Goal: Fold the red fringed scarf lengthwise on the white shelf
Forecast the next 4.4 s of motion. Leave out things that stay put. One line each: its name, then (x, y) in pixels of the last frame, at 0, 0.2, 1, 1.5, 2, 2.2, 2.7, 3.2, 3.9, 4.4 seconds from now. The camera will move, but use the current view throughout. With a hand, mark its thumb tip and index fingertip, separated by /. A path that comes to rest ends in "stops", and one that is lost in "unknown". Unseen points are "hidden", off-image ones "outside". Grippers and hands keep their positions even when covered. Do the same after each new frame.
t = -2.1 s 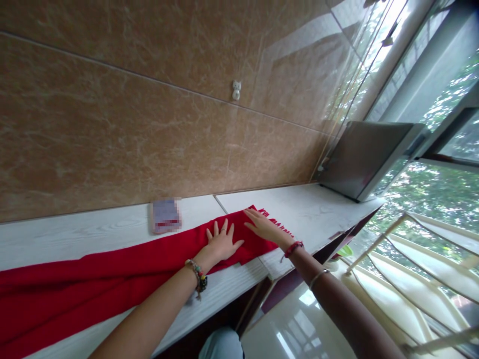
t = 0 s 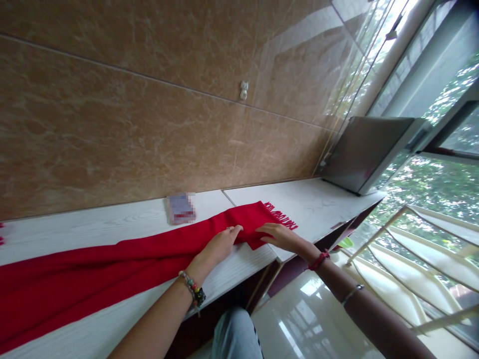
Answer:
red fringed scarf: (118, 271) (119, 271) (122, 267) (121, 267) (125, 263) (123, 266) (125, 265) (126, 264) (127, 264) (116, 273)
left hand: (229, 238)/(243, 231) (236, 242)/(244, 241) (245, 237)/(247, 237) (246, 248)/(250, 248) (250, 240)/(248, 226) (252, 243)/(237, 222) (254, 246)/(235, 223) (253, 246)/(235, 223) (255, 249)/(244, 226) (244, 249)/(237, 230)
right hand: (260, 238)/(253, 233) (261, 235)/(256, 233) (270, 230)/(263, 231) (273, 239)/(264, 237) (258, 222)/(251, 214) (250, 223)/(244, 213) (243, 212)/(239, 206) (258, 223)/(254, 213) (271, 237)/(264, 223) (251, 218)/(247, 210)

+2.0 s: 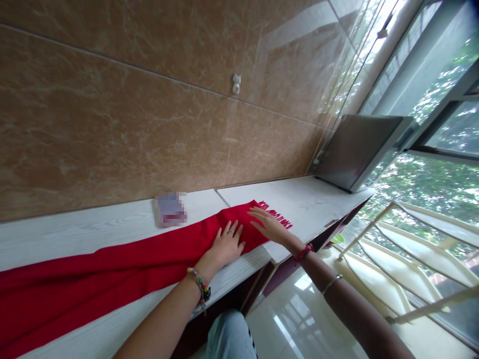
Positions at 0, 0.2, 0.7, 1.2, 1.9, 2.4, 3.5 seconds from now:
red fringed scarf: (103, 274) (102, 277) (105, 275) (106, 274) (107, 275) (94, 285) (93, 293)
left hand: (244, 242)/(241, 227) (245, 245)/(230, 223) (248, 248)/(227, 224) (247, 249)/(228, 224) (249, 252)/(238, 227) (237, 253)/(230, 232) outside/(41, 294)
right hand: (251, 223)/(245, 215) (243, 224)/(238, 214) (236, 213)/(232, 206) (252, 223)/(247, 213) (265, 238)/(258, 224) (245, 218)/(241, 210) (157, 282)/(138, 271)

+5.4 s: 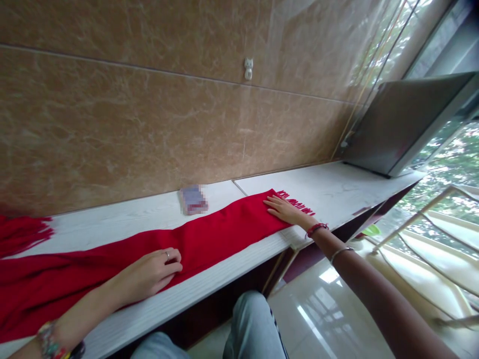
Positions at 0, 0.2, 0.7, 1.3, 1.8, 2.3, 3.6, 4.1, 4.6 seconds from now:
red fringed scarf: (136, 259) (135, 262) (133, 271) (129, 275) (129, 274) (130, 273) (134, 272) (142, 268) (140, 270)
left hand: (174, 267)/(179, 274) (173, 264)/(182, 261) (155, 262)/(172, 259) (165, 284)/(178, 276) (185, 274)/(198, 260) (198, 262)/(203, 262) (212, 242)/(214, 229) (190, 227)/(194, 217) (208, 233)/(213, 238)
right hand: (268, 211)/(261, 203) (257, 231)/(247, 222) (250, 248)/(240, 244) (247, 250)/(241, 252) (243, 244)/(238, 243) (252, 235)/(245, 236) (220, 229)/(214, 219) (237, 217)/(234, 203) (237, 218)/(232, 205)

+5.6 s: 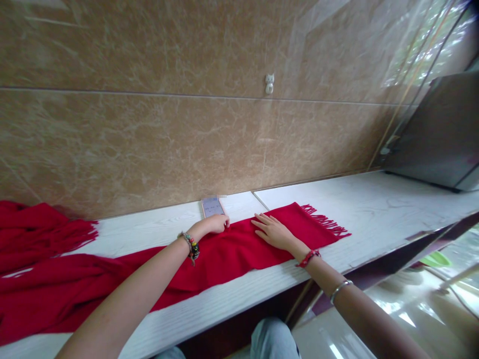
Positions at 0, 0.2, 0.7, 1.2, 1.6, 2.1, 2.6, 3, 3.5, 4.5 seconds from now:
left hand: (219, 231)/(227, 231) (224, 227)/(224, 231) (230, 225)/(241, 223) (234, 262)/(241, 239) (248, 258)/(252, 241) (247, 268)/(243, 237) (246, 272)/(244, 237) (246, 274)/(244, 240) (170, 249)/(176, 237) (165, 247)/(173, 236)
right hand: (256, 232)/(251, 223) (256, 232)/(251, 223) (256, 232)/(251, 223) (255, 232)/(250, 222) (256, 232)/(251, 223) (253, 248)/(247, 230) (290, 225)/(284, 216) (274, 219)/(269, 212) (281, 218)/(277, 209) (210, 246)/(202, 232)

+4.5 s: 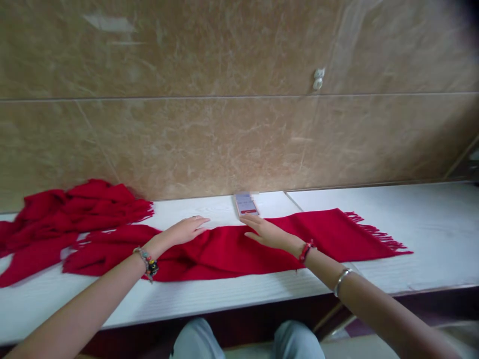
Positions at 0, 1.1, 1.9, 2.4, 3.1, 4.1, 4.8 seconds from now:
red fringed scarf: (206, 253) (200, 257) (186, 262) (186, 267) (185, 269) (184, 267) (186, 262)
left hand: (206, 228)/(211, 221) (104, 246)/(102, 230) (106, 270)/(117, 257) (87, 294)/(107, 274) (29, 316)/(78, 281) unknown
right hand: (245, 234)/(238, 220) (237, 239)/(229, 232) (184, 283)/(183, 293) (186, 295)/(171, 284) (188, 286)/(176, 273) (186, 285)/(176, 281) (190, 281)/(177, 273)

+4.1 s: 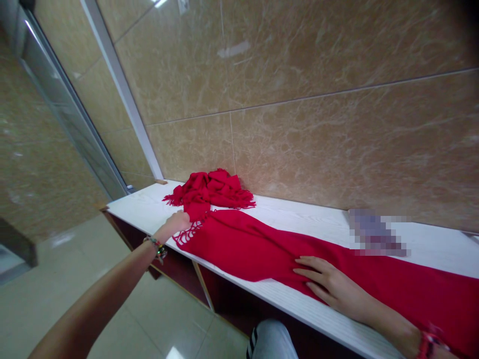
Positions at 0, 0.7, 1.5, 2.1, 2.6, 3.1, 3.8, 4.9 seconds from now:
red fringed scarf: (301, 264) (301, 260) (310, 267) (313, 269) (316, 270) (318, 270) (314, 269) (318, 267)
right hand: (306, 284)/(291, 273) (311, 283)/(294, 267) (343, 280)/(333, 261) (349, 292)/(331, 284) (373, 304)/(348, 291) (421, 323)/(379, 298) outside/(388, 311) (468, 351)/(428, 310)

